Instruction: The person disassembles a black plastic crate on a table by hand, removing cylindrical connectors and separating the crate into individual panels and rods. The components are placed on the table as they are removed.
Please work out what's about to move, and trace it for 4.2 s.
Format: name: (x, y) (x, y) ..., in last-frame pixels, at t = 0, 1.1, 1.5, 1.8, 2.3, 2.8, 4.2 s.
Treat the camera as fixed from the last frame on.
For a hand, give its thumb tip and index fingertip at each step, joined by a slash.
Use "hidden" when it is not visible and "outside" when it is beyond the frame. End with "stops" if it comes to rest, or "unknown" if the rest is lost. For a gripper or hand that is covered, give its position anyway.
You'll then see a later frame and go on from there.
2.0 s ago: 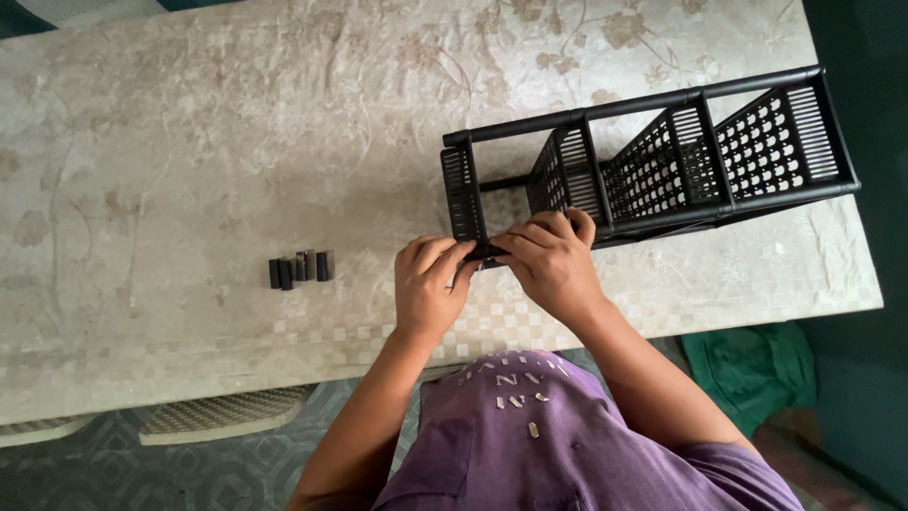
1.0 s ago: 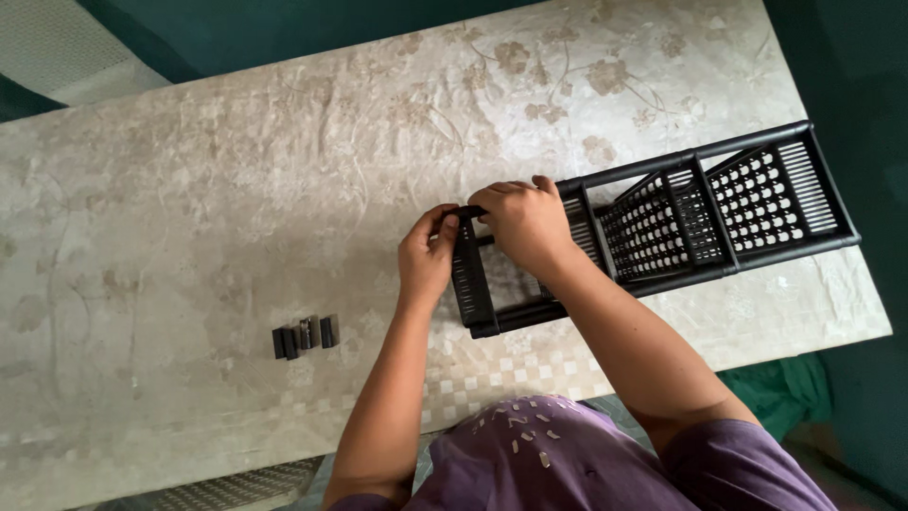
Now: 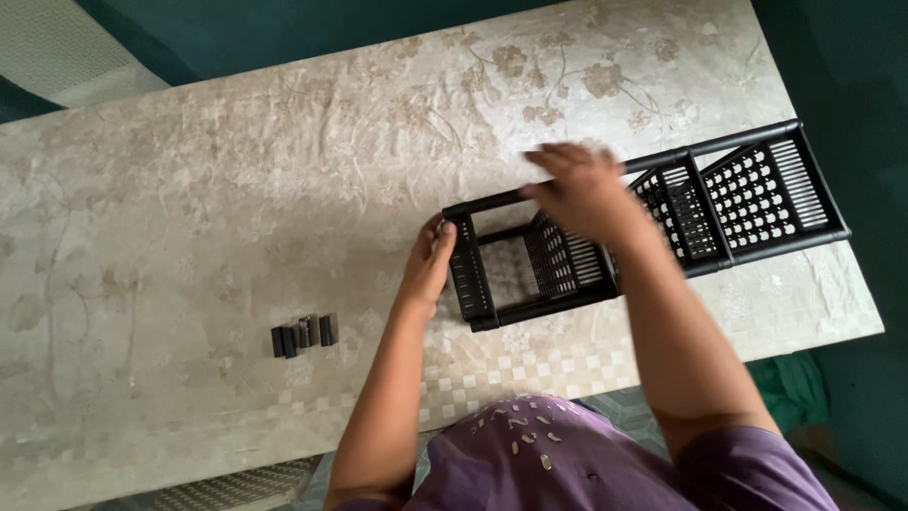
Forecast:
black plastic tiered rack: (650, 224) (615, 299) (621, 306) (622, 299) (623, 304) stops
black perforated basket tray: (468, 268) (462, 316) (465, 323) (467, 326) (471, 334) (471, 335) (479, 340)
left hand: (453, 219)/(445, 205) (492, 415)/(469, 354) (463, 325)/(446, 297) (452, 242)/(448, 224) (458, 251)/(460, 244) stops
right hand: (525, 191)/(526, 150) (577, 391)/(582, 368) (534, 317)/(536, 299) (479, 241)/(469, 218) (480, 255)/(475, 245) stops

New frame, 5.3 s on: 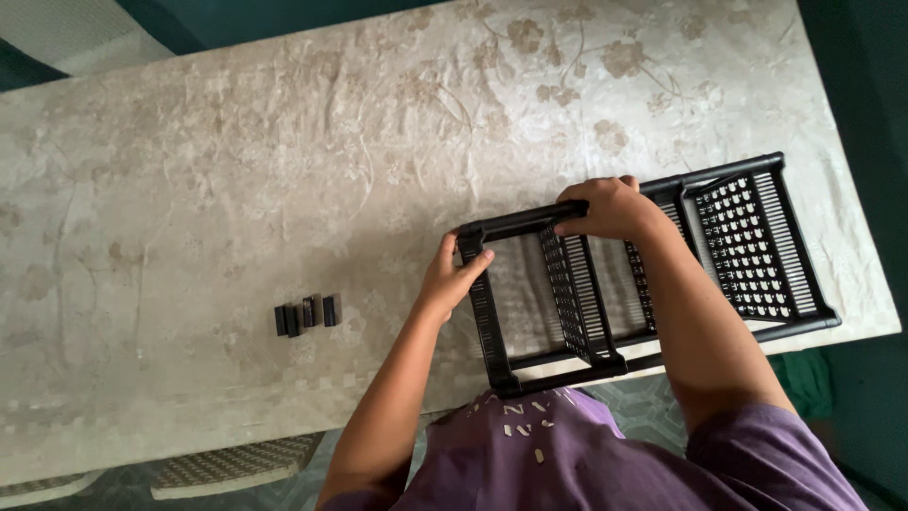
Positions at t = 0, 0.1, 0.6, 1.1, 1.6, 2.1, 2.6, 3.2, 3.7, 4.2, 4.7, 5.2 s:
black plastic tiered rack: (638, 277) (637, 270) (645, 206) (657, 216) (650, 211) (651, 213) (652, 214) (654, 216) (655, 224) (662, 230) (665, 223) (664, 221)
black perforated basket tray: (485, 312) (486, 312) (467, 245) (479, 258) (475, 250) (473, 255) stops
black plastic rod: hidden hidden (540, 287) (552, 298) (544, 290) (538, 293) (538, 294) (539, 297) (544, 302) (550, 309) (551, 303) (555, 303)
black plastic rod: hidden hidden (516, 174) (526, 187) (519, 182) (513, 188) (512, 189) (512, 191) (521, 193) stops
left hand: (490, 252)/(470, 231) (493, 252)/(471, 225) (494, 303)/(470, 267) (484, 317)/(482, 282) (466, 185)/(467, 170) (462, 191)/(467, 183) (461, 192)/(466, 185) (458, 199)/(460, 188) (497, 281)/(456, 219) (445, 282)/(431, 245) (499, 318)/(487, 309) (496, 310)/(479, 310)
right hand: (556, 237)/(562, 209) (562, 229)/(566, 194) (588, 288)/(589, 260) (602, 300)/(604, 263) (495, 190)/(490, 168) (501, 200)/(492, 183) (492, 201)/(487, 185) (500, 219)/(489, 189) (509, 323)/(514, 307) (540, 384)/(532, 372) (513, 317)/(508, 309) (507, 313)/(504, 306)

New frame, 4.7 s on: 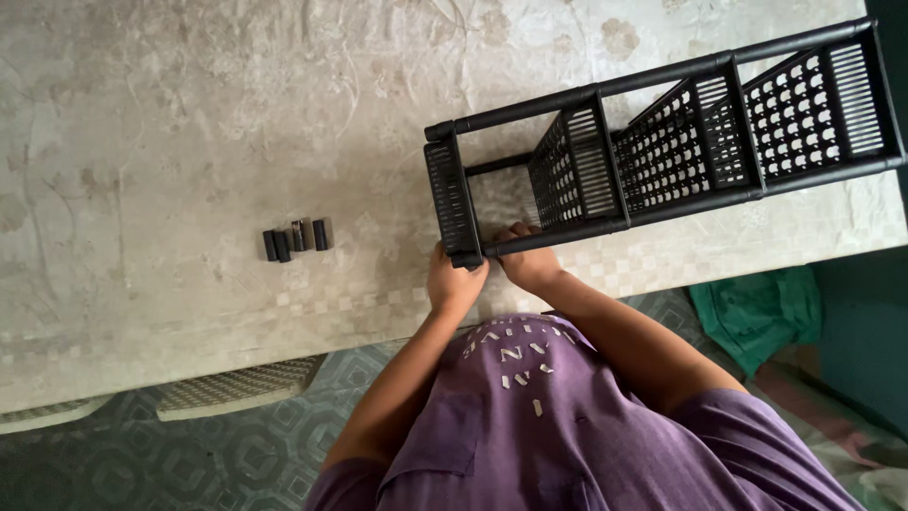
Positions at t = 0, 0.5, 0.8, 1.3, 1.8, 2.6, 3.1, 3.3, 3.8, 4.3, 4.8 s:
black plastic tiered rack: (664, 148) (663, 145) (666, 150) (672, 178) (690, 180) (700, 157) (668, 155) stops
black perforated basket tray: (451, 197) (452, 195) (453, 197) (458, 222) (453, 234) (442, 198) (335, 264) (363, 237) (372, 218) (312, 231) (259, 236)
black plastic rod: (539, 240) (543, 241) (543, 244) (551, 271) (558, 279) (571, 245) hidden hidden hidden hidden hidden
black plastic rod: (508, 114) (510, 115) (510, 116) (519, 138) (523, 147) (538, 114) (510, 119) stops
black plastic rod: hidden hidden hidden hidden (516, 264) (515, 249) (526, 244) stops
left hand: (484, 259)/(471, 250) (481, 251)/(463, 251) (480, 258)/(461, 253) (428, 143)/(454, 160) (433, 152)/(447, 177) (460, 231)/(404, 179) (343, 339)/(298, 314) (390, 320)/(353, 295) (378, 283)/(372, 285) (331, 297)/(315, 304) (285, 300)/(272, 310)
right hand: (499, 256)/(493, 248) (493, 253)/(489, 246) (494, 251)/(489, 247) (479, 187)/(464, 171) (483, 184)/(470, 170) (494, 273)/(475, 254) (448, 289)/(445, 274) (416, 270)/(415, 256) (414, 236)/(419, 222) (360, 252)/(371, 223) (315, 256)/(325, 217)

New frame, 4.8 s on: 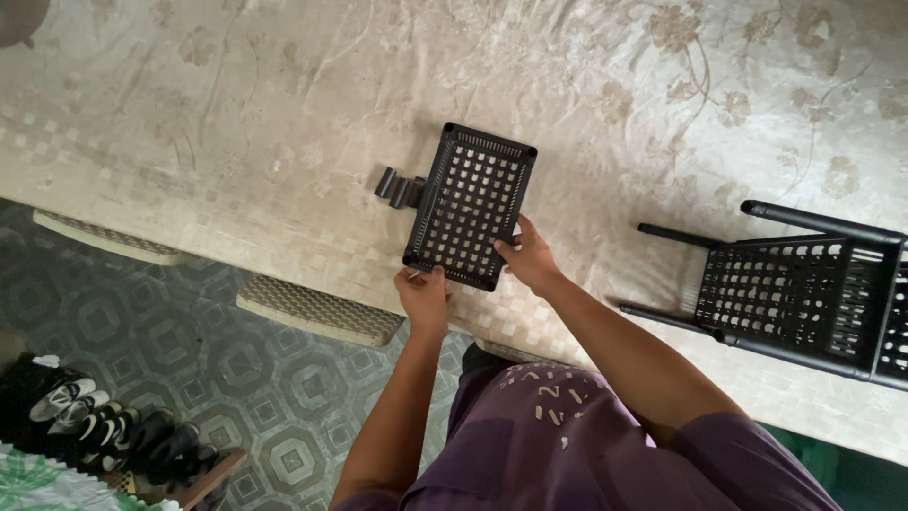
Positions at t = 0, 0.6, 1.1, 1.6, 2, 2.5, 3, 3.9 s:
black plastic tiered rack: (802, 295) (802, 295) (802, 295) (802, 295) (802, 295) (845, 299) (833, 283) (861, 296)
black plastic rod: hidden hidden hidden hidden hidden (678, 327) (633, 308) (635, 315)
short black cylindrical connector: (384, 182) (384, 182) (385, 177) (389, 191) (368, 190) stops
short black cylindrical connector: (518, 232) (518, 232) (422, 196) hidden hidden hidden hidden hidden
left hand: (440, 268)/(419, 269) (408, 235)/(381, 225) (407, 200)/(381, 180) (413, 200)/(388, 180) (595, 267)/(601, 243) (782, 412)/(819, 381) (788, 392)/(803, 359) (800, 410)/(811, 377)
right hand: (496, 244)/(515, 211) (505, 255)/(514, 225) (510, 257)/(520, 225) (511, 269)/(523, 229) (593, 362)/(603, 314) (877, 428)/outside (851, 399)/(875, 387) (855, 412)/(880, 396)

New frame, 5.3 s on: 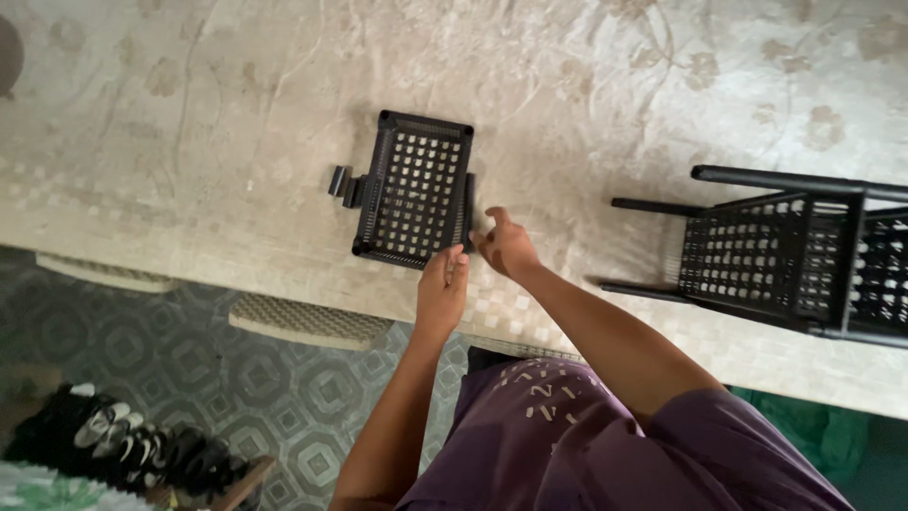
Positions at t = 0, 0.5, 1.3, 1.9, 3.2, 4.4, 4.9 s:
black plastic tiered rack: (794, 255) (794, 255) outside outside outside outside outside
black plastic rod: (470, 212) (504, 233) stops
black plastic rod: (752, 177) (752, 177) (807, 157) (783, 160) (565, 239) (523, 244) (523, 244)
black plastic rod: (634, 290) (634, 290) (634, 290) (634, 290) (634, 290) (634, 290) (682, 315)
left hand: (464, 257)/(459, 249) (680, 257)/(685, 234) (889, 172)/(897, 160) (840, 181)/(852, 159) (549, 272)/(537, 253) (647, 318)/(643, 279) (738, 350)/(741, 324)
right hand: (473, 237)/(490, 211) (770, 291)/(776, 274) outside outside (567, 260)/(572, 241) (683, 330)/(681, 311) (813, 378)/(834, 365)

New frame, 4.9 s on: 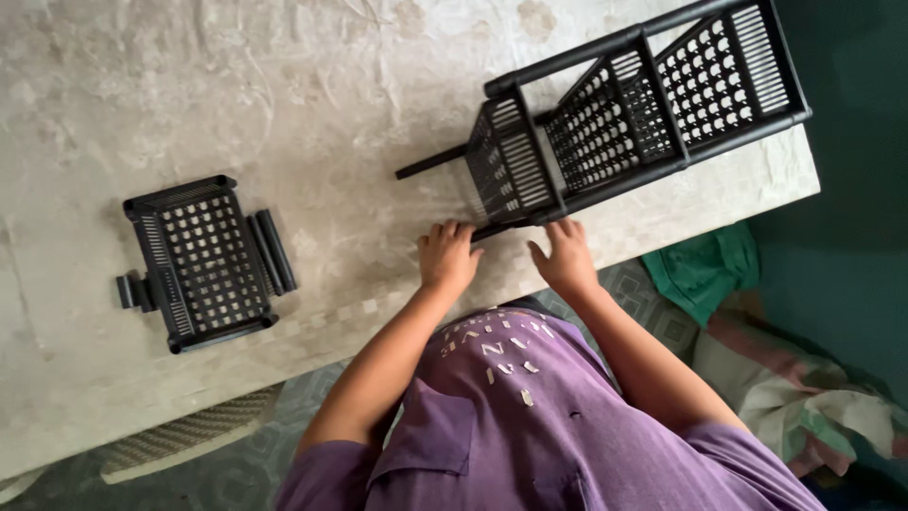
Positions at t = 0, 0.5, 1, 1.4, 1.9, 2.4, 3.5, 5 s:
black plastic tiered rack: (624, 121) (629, 121) (628, 119) (628, 116) (625, 118) (627, 119) (506, 149) (589, 153)
black plastic rod: (465, 237) (472, 238) (467, 239) (467, 240) (466, 240) (449, 244) (273, 244) (286, 258)
left hand: (480, 250)/(470, 227) (477, 243)/(469, 238) (473, 248)/(465, 237) (476, 253)/(464, 234) (468, 250)/(465, 237) (449, 250)/(446, 239) (295, 303)/(283, 293) (447, 192)/(440, 174)
right hand: (532, 243)/(540, 224) (512, 233)/(515, 224) (513, 231)/(515, 223) (512, 230)/(515, 221) (511, 232)/(513, 223) (515, 232)/(516, 223) (284, 254)/(297, 235) (495, 244)/(515, 232)

